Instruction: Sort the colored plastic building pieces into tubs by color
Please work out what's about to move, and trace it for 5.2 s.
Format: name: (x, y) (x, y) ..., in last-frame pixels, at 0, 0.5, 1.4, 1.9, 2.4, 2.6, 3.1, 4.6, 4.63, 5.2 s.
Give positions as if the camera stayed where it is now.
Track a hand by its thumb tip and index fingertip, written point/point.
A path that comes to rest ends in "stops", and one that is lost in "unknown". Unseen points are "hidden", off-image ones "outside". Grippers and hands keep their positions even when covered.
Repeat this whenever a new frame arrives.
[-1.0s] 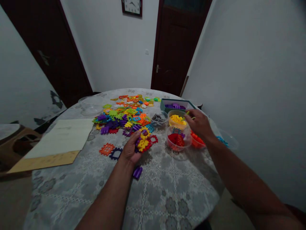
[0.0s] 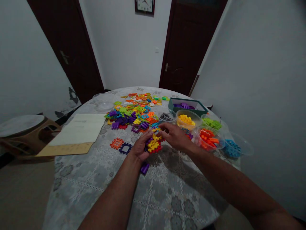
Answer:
small yellow piece: (156, 136) (189, 112) hidden hidden hidden hidden hidden hidden hidden hidden
small yellow piece: (153, 145) (153, 140) (149, 142) (187, 117) hidden hidden hidden hidden hidden hidden
small yellow piece: hidden hidden hidden (152, 135) (155, 136) (157, 138) (169, 131) hidden hidden hidden
purple ridged block: (150, 140) (148, 138) (147, 136) (146, 136) (149, 137) (151, 139) (152, 140) (184, 101) (184, 103) hidden
left hand: (154, 133)/(155, 130) (150, 130)/(154, 129) (148, 130)/(151, 128) (148, 130)/(152, 128) (152, 131)/(158, 129) (153, 132)/(159, 133) (154, 133)/(161, 132) (144, 129)/(152, 130) stops
right hand: (159, 132)/(157, 130) (192, 112)/(192, 109) (148, 145)/(149, 142) (186, 116)/(185, 114) (161, 137)/(155, 133) (158, 139)/(152, 136) (171, 132)/(167, 127) (186, 103)/(185, 100) (187, 103)/(187, 98) (155, 146)/(148, 143)

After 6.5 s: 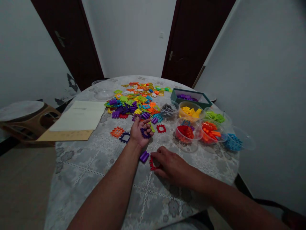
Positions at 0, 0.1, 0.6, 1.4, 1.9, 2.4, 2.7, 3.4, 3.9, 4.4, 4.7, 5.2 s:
navy square frame: (125, 137) (125, 137) (125, 137) (125, 137) (125, 137) (125, 137) (125, 137) (125, 137) (125, 137) (129, 136) (135, 140) (142, 141)
dark purple square frame: (145, 133) (145, 133) (144, 132) (142, 131) (144, 131) (145, 133) (146, 124) (143, 133) (140, 141) (142, 142) (142, 140) (149, 139)
red square frame: (153, 163) (154, 163) (186, 125) hidden hidden hidden hidden hidden hidden hidden hidden hidden
red square frame: (161, 128) (161, 128) (161, 128) (157, 133) (186, 126) hidden hidden hidden hidden hidden hidden hidden
left hand: (139, 117)/(150, 120) (139, 117)/(149, 120) (139, 117)/(147, 120) (132, 116)/(143, 118) (133, 117)/(144, 118) (136, 115)/(149, 117) (140, 115)/(151, 117) (129, 115)/(137, 118) (110, 112)/(111, 111) (131, 143)/(131, 132) (134, 143)/(138, 140) (145, 141)/(147, 139)
right hand: (157, 171)/(150, 159) (158, 168)/(152, 161) (191, 123)/(188, 120) (158, 137)/(156, 133) (187, 126)/(184, 122) (148, 138)/(143, 130) (150, 128)/(145, 123) (184, 97)/(181, 92) (143, 161)/(141, 154) (145, 145)/(142, 137) (145, 143)/(144, 139) (146, 143)/(145, 137)

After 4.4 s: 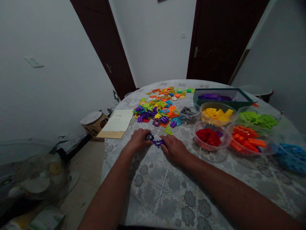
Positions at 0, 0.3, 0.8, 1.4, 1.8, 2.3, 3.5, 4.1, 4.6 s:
orange lattice square: hidden hidden hidden hidden hidden (150, 138) (151, 125) hidden hidden
navy square frame: (150, 137) (155, 141) (160, 142) (155, 140) (156, 142) (160, 135) hidden hidden hidden
dark purple square frame: (159, 143) (160, 142) (166, 141) (162, 138) (161, 136) (165, 131) hidden hidden hidden
left hand: (151, 143)/(151, 134) (153, 144)/(157, 141) (162, 142)/(164, 141) (162, 142)/(158, 144) (161, 144)/(158, 146) (159, 136)/(157, 137) (154, 122)/(153, 120) (166, 132)/(156, 121) (167, 134)/(156, 119)
right hand: (162, 146)/(160, 139) (162, 144)/(162, 141) (163, 145)/(162, 139) (164, 138)/(160, 137) (160, 143)/(159, 142) (165, 137)/(164, 136) (181, 95)/(179, 94) (161, 106)/(166, 106) (161, 115)/(163, 117)

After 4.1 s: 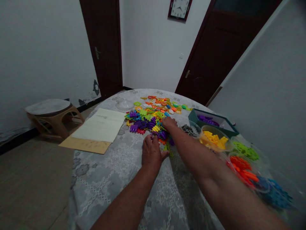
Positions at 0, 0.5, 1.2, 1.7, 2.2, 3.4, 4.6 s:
lime green toothed frame: hidden (167, 146) (165, 151) (167, 151) (169, 152) (152, 139) (144, 131)
flat lime green piece: hidden hidden hidden hidden hidden (161, 143) (154, 133)
light blue piece: hidden hidden hidden hidden hidden (178, 140) (225, 154)
left hand: (166, 151)/(158, 136) (166, 153)/(158, 133) (166, 155)/(167, 140) (171, 155)/(172, 138) (177, 157)/(174, 142) (160, 145)/(160, 144) (160, 138)/(152, 132)
right hand: (161, 118)/(165, 118) (161, 128)/(161, 131) (168, 135)/(164, 139) (171, 135)/(168, 139) (174, 135)/(169, 142) (188, 135)/(180, 138) (237, 163)/(230, 157)

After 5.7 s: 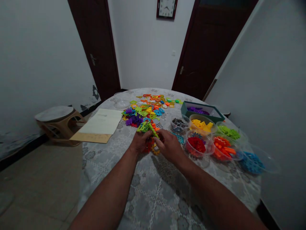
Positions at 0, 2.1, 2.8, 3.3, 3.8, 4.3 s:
lime green toothed frame: (143, 127) (155, 132) (239, 125) hidden hidden hidden
yellow-green toothed piece: hidden hidden (158, 133) (158, 134) (158, 134) (199, 122)
right hand: (156, 138)/(155, 136) (155, 136)/(155, 131) (237, 127)/(242, 120) (227, 123)/(224, 119) (159, 146)/(156, 142) (206, 126)/(202, 124)

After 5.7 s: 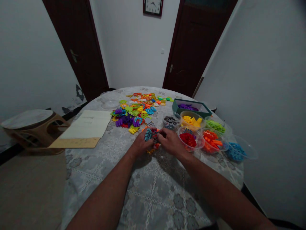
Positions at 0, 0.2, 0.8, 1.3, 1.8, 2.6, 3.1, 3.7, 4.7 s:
gray toothed piece: (155, 134) (156, 135) (172, 119) hidden hidden hidden hidden hidden hidden
orange ridged block: hidden hidden (153, 134) (158, 136) (159, 137) (188, 129) hidden hidden hidden
magenta gear ring: hidden hidden hidden (153, 135) (154, 136) (155, 135) (157, 137) (173, 135) (187, 116)
right hand: (158, 135)/(156, 137) (161, 135)/(158, 136) (175, 120)/(173, 120) (163, 133)/(160, 129) (160, 137)/(158, 134) (193, 129)/(189, 128) (193, 139)/(188, 133) (176, 143)/(171, 142) (190, 122)/(185, 120)

